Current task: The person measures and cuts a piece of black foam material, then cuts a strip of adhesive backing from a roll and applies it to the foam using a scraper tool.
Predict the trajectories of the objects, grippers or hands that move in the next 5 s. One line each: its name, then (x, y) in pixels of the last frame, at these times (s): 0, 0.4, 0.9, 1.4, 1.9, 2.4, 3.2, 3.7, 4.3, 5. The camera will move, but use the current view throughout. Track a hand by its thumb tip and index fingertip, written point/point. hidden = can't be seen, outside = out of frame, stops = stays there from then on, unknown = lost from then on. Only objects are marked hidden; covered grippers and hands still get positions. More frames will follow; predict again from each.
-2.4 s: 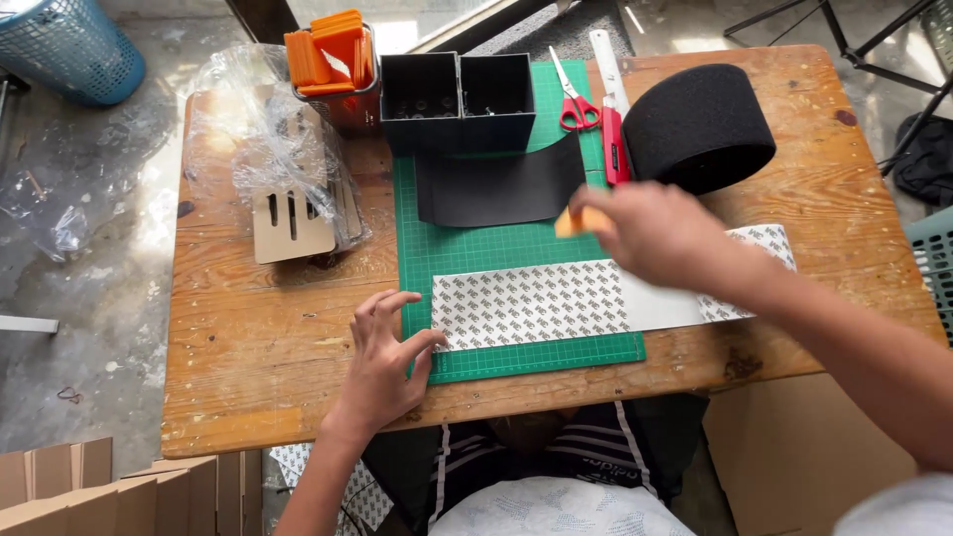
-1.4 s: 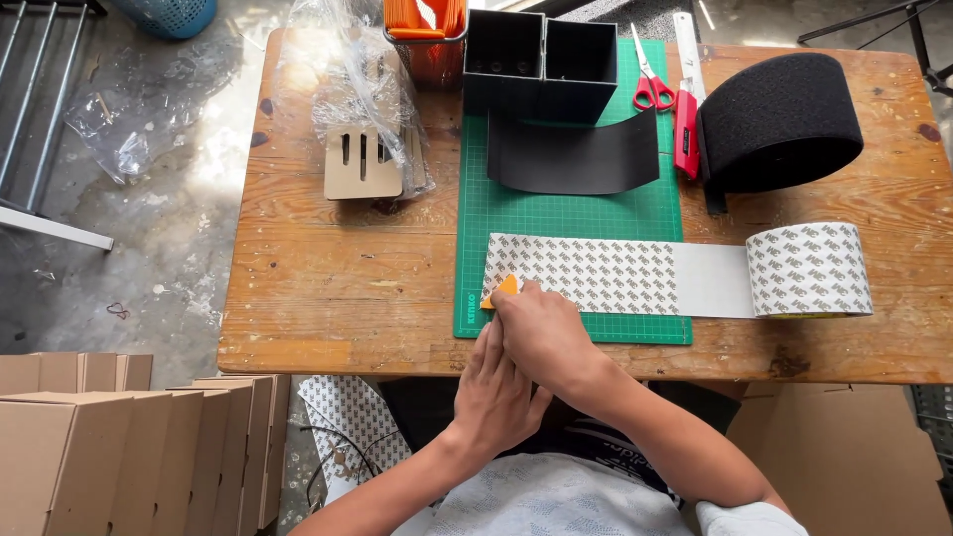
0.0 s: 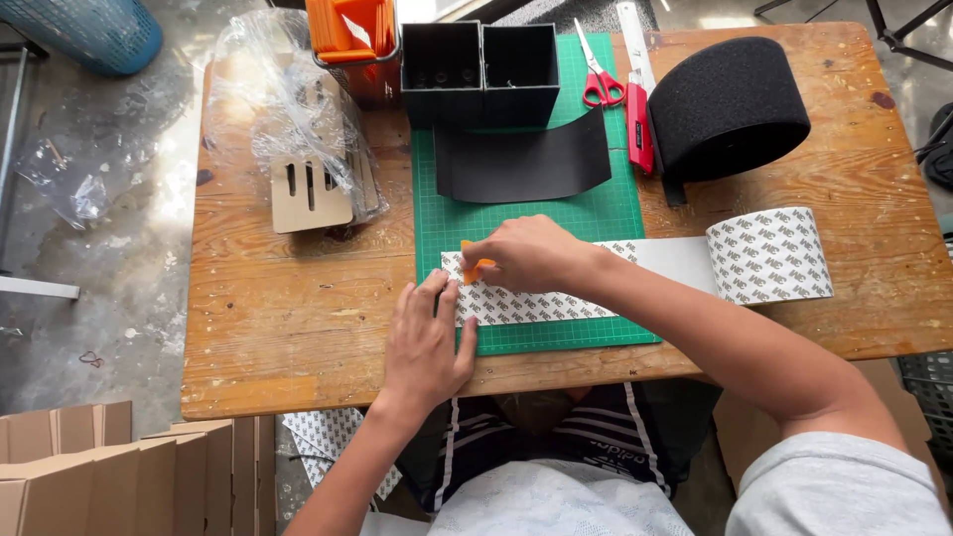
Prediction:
orange plastic scraper: (476, 262) (607, 255) (619, 250) (531, 283) (596, 289) (589, 279) (593, 289) (567, 242) (585, 280) (590, 295)
left hand: (475, 320)/(455, 285) (476, 321)/(457, 289) (470, 322)/(457, 291) (460, 321)/(468, 291) (630, 381)/(599, 323) (629, 382)/(602, 327) (634, 376)/(597, 327) (631, 377)/(595, 315) (632, 380)/(593, 329) (630, 385)/(596, 316)
right hand: (482, 272)/(470, 273) (617, 265)/(597, 264) (630, 263)/(613, 259) (544, 303)/(531, 294) (588, 305)/(595, 310) (579, 302)/(584, 299) (586, 305)/(597, 311) (571, 248)/(568, 255) (587, 307)/(587, 296) (600, 299)/(590, 296)

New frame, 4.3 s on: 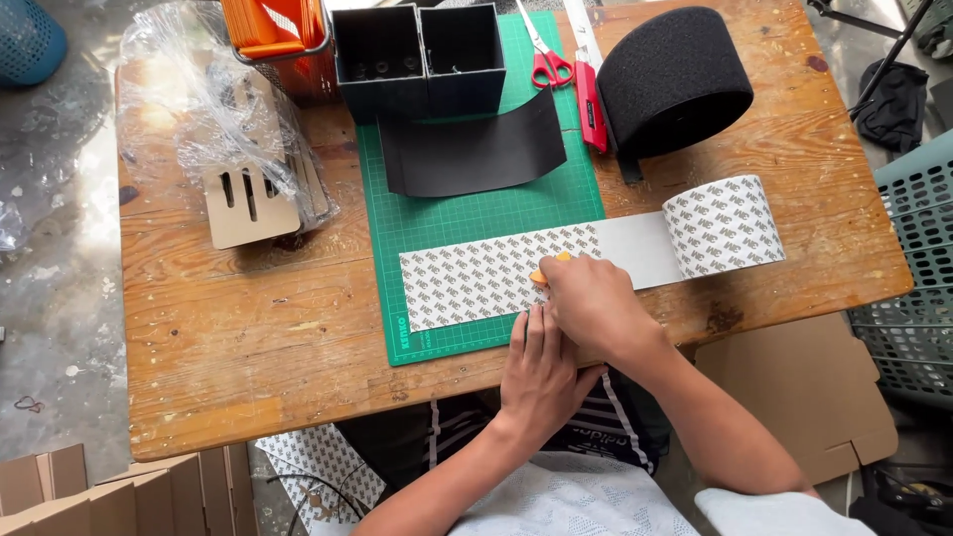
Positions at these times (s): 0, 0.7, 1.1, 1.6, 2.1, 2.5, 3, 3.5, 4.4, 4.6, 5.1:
orange plastic scraper: (551, 270) (557, 285) (537, 280) (532, 252) (554, 268) (535, 262) (539, 245) (543, 229) (526, 271) (522, 247) (550, 267)
left hand: (605, 366)/(563, 318) (604, 371)/(564, 306) (611, 367)/(566, 309) (610, 365)/(571, 314) (612, 368)/(564, 304) (618, 360)/(567, 289) (617, 354)/(564, 298) (617, 350)/(574, 299) (604, 347)/(564, 306) (604, 352)/(561, 313) (604, 348)/(564, 304)
right hand: (555, 297)/(554, 286) (566, 289)/(557, 286) (553, 285)/(561, 295) (532, 260)/(542, 273) (562, 275)/(552, 266) (552, 267)/(541, 259) (548, 261)/(546, 260) (536, 267)/(537, 261) (535, 275)/(532, 276) (523, 258)/(524, 257) (539, 273)/(538, 268)

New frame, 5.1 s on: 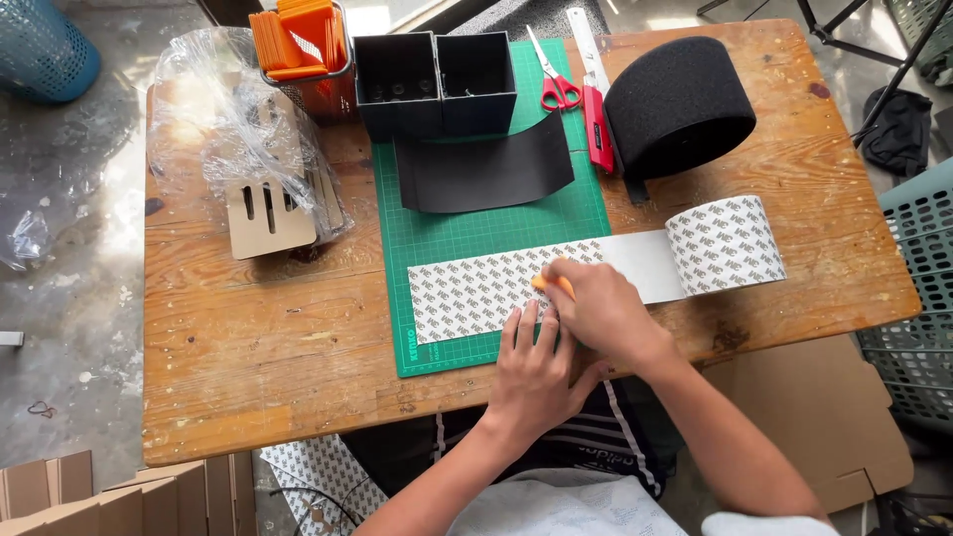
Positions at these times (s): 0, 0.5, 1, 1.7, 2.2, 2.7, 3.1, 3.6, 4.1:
orange plastic scraper: (555, 283) (529, 277) (534, 272) (561, 292) (527, 270) (520, 260) (554, 252) (546, 267) (434, 273)
left hand: (608, 364)/(569, 320) (607, 365)/(567, 336) (607, 364)/(566, 324) (606, 367)/(568, 319) (604, 365)/(567, 333) (604, 364)/(564, 329) (601, 366)/(566, 319) (591, 358)/(564, 320) (437, 316)/(429, 302)
right hand: (545, 289)/(544, 284) (532, 273)/(555, 289) (530, 270)/(535, 280) (553, 298)/(552, 292) (536, 277)/(535, 276) (526, 264)/(529, 262) (545, 265)/(546, 255) (545, 286)/(541, 279) (439, 287)/(434, 285)

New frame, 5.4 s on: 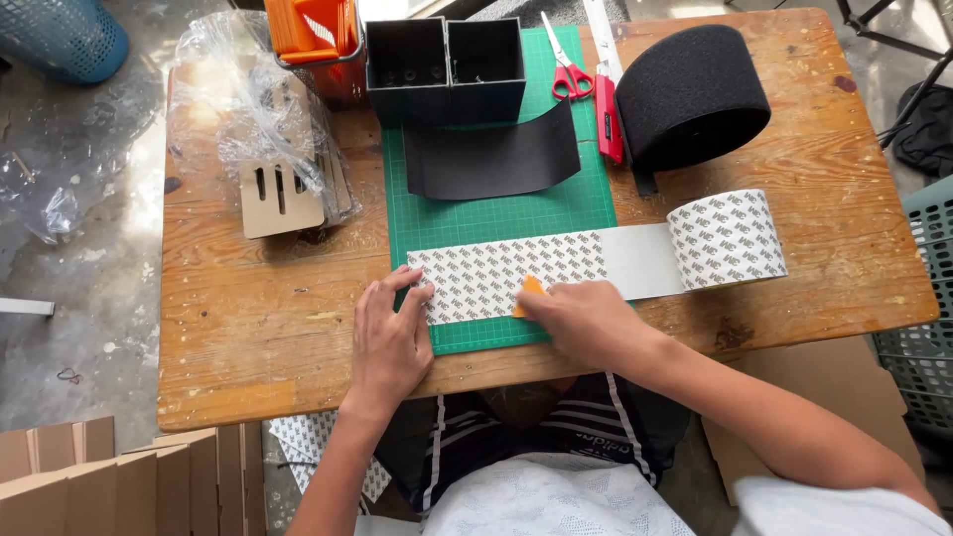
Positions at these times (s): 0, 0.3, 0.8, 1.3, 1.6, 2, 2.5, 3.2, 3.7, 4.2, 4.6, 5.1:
orange plastic scraper: (532, 296) (612, 273) (530, 222) stops
red utility knife: (609, 116) (609, 116) (605, 72) (595, 58) (590, 50) (587, 201) (566, 269) (562, 272) (548, 261) (564, 265) (575, 266) (587, 279)
left hand: (421, 309)/(431, 296) (417, 317)/(433, 296) (434, 321)/(446, 298) (437, 312)/(444, 291) (436, 314)/(442, 290) (465, 310)/(488, 289) (517, 310)/(533, 266) stops
right hand: (552, 319)/(534, 311) (620, 290)/(617, 275) (592, 115)/(593, 113) (592, 114)/(589, 103) (592, 66)/(607, 72) (605, 203)/(592, 208) (566, 279)/(554, 249) (565, 287)/(555, 261) (560, 293)/(553, 262) (573, 275)/(563, 253) (580, 276)/(565, 262) (587, 269)/(569, 255)

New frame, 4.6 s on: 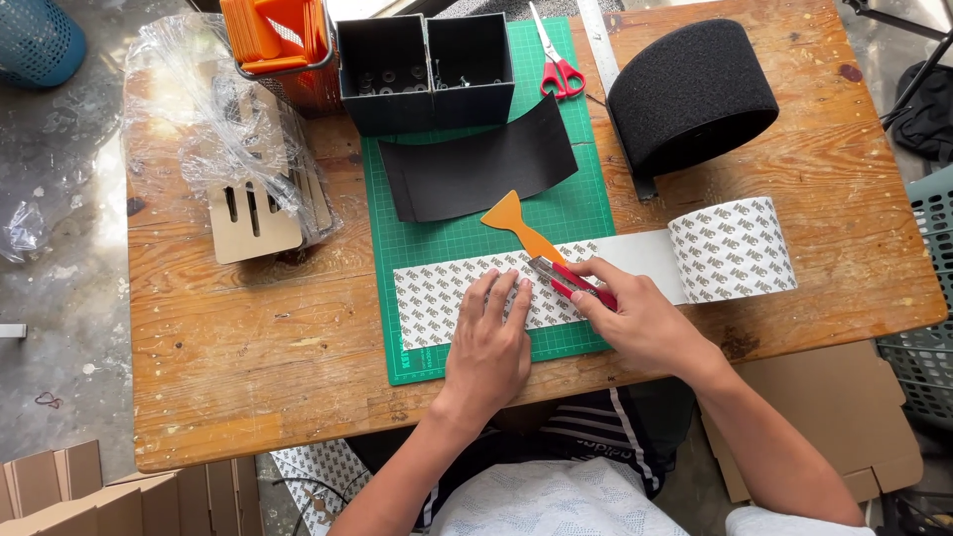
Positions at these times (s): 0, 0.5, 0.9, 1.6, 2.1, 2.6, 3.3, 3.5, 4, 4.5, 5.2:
orange plastic scraper: (523, 229) (523, 229) (523, 229) (523, 229) (523, 229) (523, 229) (523, 229) (523, 229) (518, 229) (562, 299) (549, 266)
red utility knife: (575, 284) (588, 297) (587, 301) (576, 292) (576, 297) (568, 296) (599, 181) (592, 166) (600, 183) stops
left hand: (512, 329)/(528, 284) (511, 328)/(529, 283) (512, 329)/(529, 284) (512, 329)/(530, 285) (511, 328)/(530, 286) (512, 329)/(530, 287) (511, 331)/(528, 289) (509, 330)/(528, 289) (512, 327)/(526, 292) (580, 376)/(563, 331) (593, 365)/(560, 315)
right hand: (581, 295)/(564, 278) (588, 287)/(568, 270) (589, 314)/(572, 286) (591, 297)/(575, 284) (588, 308)/(575, 295) (580, 313)/(565, 295) (603, 228)/(614, 190) (585, 209)/(602, 185) (529, 251)/(544, 248) (573, 322)/(559, 314) (559, 282)/(546, 274)

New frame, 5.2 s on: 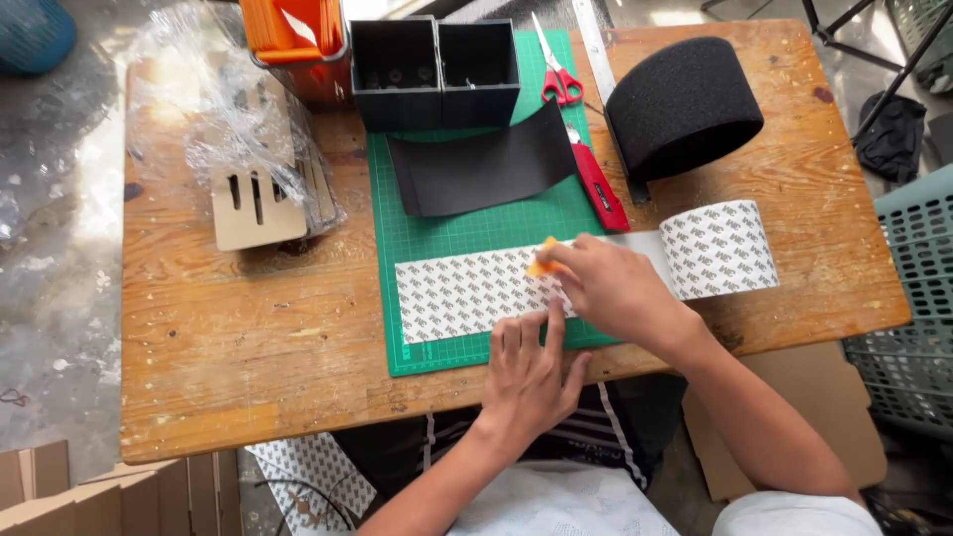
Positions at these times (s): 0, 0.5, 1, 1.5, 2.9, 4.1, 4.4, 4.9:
orange plastic scraper: (546, 261) (534, 285) (530, 262) (527, 276) (536, 250) (529, 265) (559, 261) (541, 277)
left hand: (589, 356)/(558, 307) (586, 353)/(556, 321) (588, 355)/(555, 310) (588, 354)/(556, 321) (551, 337)/(532, 290) (521, 330)/(505, 292) (521, 332)/(503, 292) (571, 364)/(552, 320)
right hand: (557, 275)/(544, 268) (547, 295)/(532, 284) (537, 270)/(528, 267) (538, 283)/(527, 275) (540, 264)/(535, 267) (535, 276)/(527, 267) (564, 274)/(559, 260) (544, 293)/(537, 287)

